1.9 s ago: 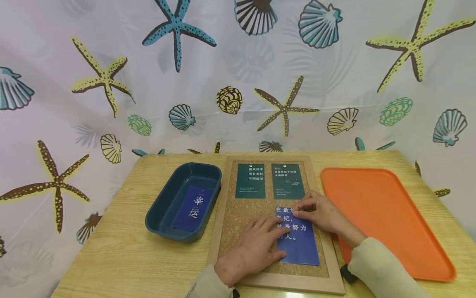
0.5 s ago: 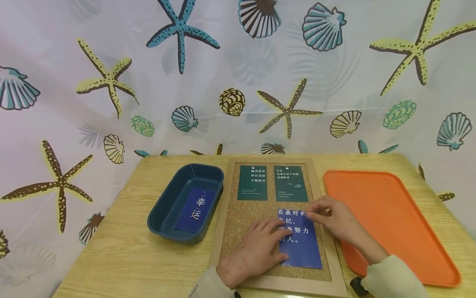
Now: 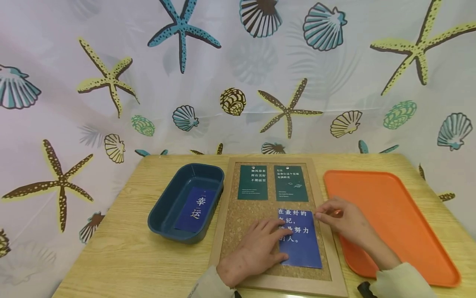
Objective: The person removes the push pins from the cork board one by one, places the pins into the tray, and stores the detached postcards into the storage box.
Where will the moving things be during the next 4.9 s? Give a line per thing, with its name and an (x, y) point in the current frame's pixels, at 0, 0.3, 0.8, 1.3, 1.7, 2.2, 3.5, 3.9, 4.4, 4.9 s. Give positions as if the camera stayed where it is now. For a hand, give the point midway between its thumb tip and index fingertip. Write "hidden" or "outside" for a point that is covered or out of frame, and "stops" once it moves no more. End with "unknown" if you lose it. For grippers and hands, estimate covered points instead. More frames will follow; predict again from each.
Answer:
small silver push pin: (314, 214) (319, 214) (330, 215) (336, 215) (337, 214) hidden hidden hidden hidden hidden
right hand: (312, 211) (316, 212) (326, 213) (332, 213) (334, 212) (326, 212) (314, 215) stops

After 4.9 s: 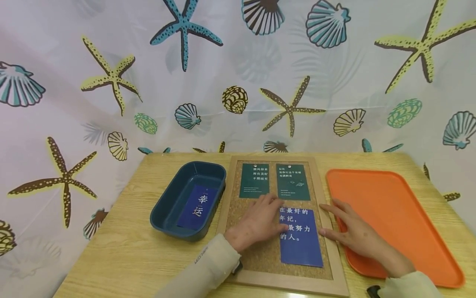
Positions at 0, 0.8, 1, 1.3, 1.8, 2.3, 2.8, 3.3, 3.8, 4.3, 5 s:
blue postcard with four lines of white text: (300, 237) (300, 237) (300, 236) (299, 235) (297, 229) (291, 220) (287, 217) (284, 214) (276, 211) (264, 204) (252, 200)
left hand: (285, 211) (285, 213) (285, 213) (285, 214) (283, 208) (279, 199) (277, 197) (274, 193) (267, 188) (254, 182) (241, 178)

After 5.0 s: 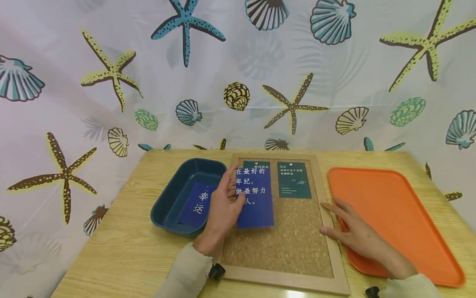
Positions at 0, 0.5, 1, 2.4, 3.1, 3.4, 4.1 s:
blue postcard with four lines of white text: (254, 198) (248, 196) (240, 192) (219, 188) (210, 190) (206, 188) (198, 189)
left hand: (243, 176) (236, 175) (228, 172) (208, 170) (200, 171) (197, 171) (189, 173)

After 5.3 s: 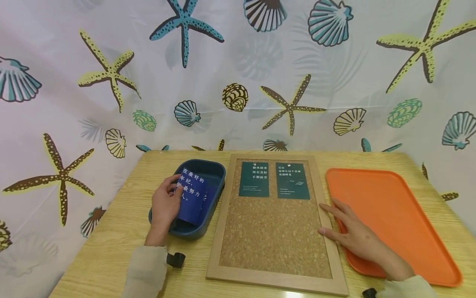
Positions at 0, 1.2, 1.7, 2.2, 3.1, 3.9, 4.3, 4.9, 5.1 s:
left hand: (185, 178) (187, 184) (184, 185) (189, 182) (212, 178) (227, 178) (233, 179) (242, 181) (244, 182)
right hand: (316, 214) (315, 214) (315, 213) (315, 213) (315, 205) (306, 195) (299, 195) (291, 188) (290, 187)

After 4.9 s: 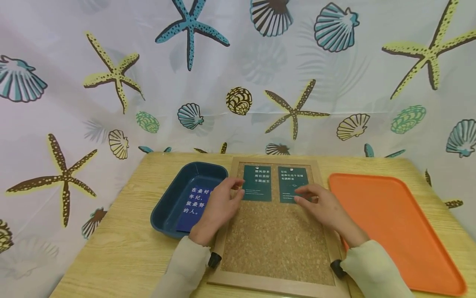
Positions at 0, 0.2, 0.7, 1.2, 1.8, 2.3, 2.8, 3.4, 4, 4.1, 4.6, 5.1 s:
left hand: (245, 184) (247, 186) (252, 187) (256, 184) (255, 187) stops
right hand: (294, 193) (293, 191) (289, 189) (286, 188) (280, 186) (274, 183) (268, 179) (265, 177) (263, 173) (262, 173) (261, 171) (260, 170)

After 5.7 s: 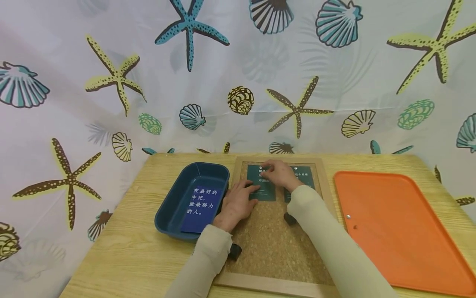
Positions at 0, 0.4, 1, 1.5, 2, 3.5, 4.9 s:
small silver push pin: (260, 167) (261, 167) (260, 167) (260, 168) (261, 169) (271, 170) (283, 177)
right hand: (262, 168) (261, 167) (261, 167) (260, 167) (261, 169) (271, 170) (283, 177)

